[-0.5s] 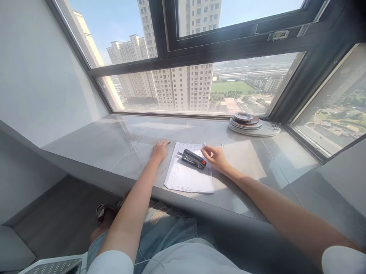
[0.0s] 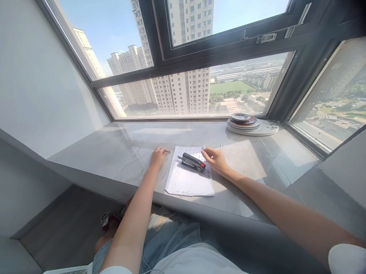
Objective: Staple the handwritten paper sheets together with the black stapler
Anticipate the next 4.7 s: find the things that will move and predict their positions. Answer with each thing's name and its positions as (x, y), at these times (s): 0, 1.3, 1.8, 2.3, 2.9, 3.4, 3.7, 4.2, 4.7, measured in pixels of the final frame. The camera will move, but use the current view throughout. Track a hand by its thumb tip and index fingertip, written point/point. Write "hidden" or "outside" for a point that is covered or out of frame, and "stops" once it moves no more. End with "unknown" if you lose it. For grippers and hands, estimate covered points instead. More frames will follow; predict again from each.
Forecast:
strip of metal staples: (168, 151) (172, 158) (179, 156) (180, 158) (180, 159) hidden hidden hidden hidden
left hand: (166, 153)/(168, 152) (174, 160)/(176, 158) (178, 156)/(180, 156) (179, 158)/(182, 158) (179, 159)/(182, 158) (179, 161)/(180, 154) (180, 164)/(182, 155) (184, 167)/(189, 156) (169, 159)/(172, 159)
right hand: (202, 152)/(205, 157) (201, 151)/(203, 156) (195, 166)/(196, 164) stops

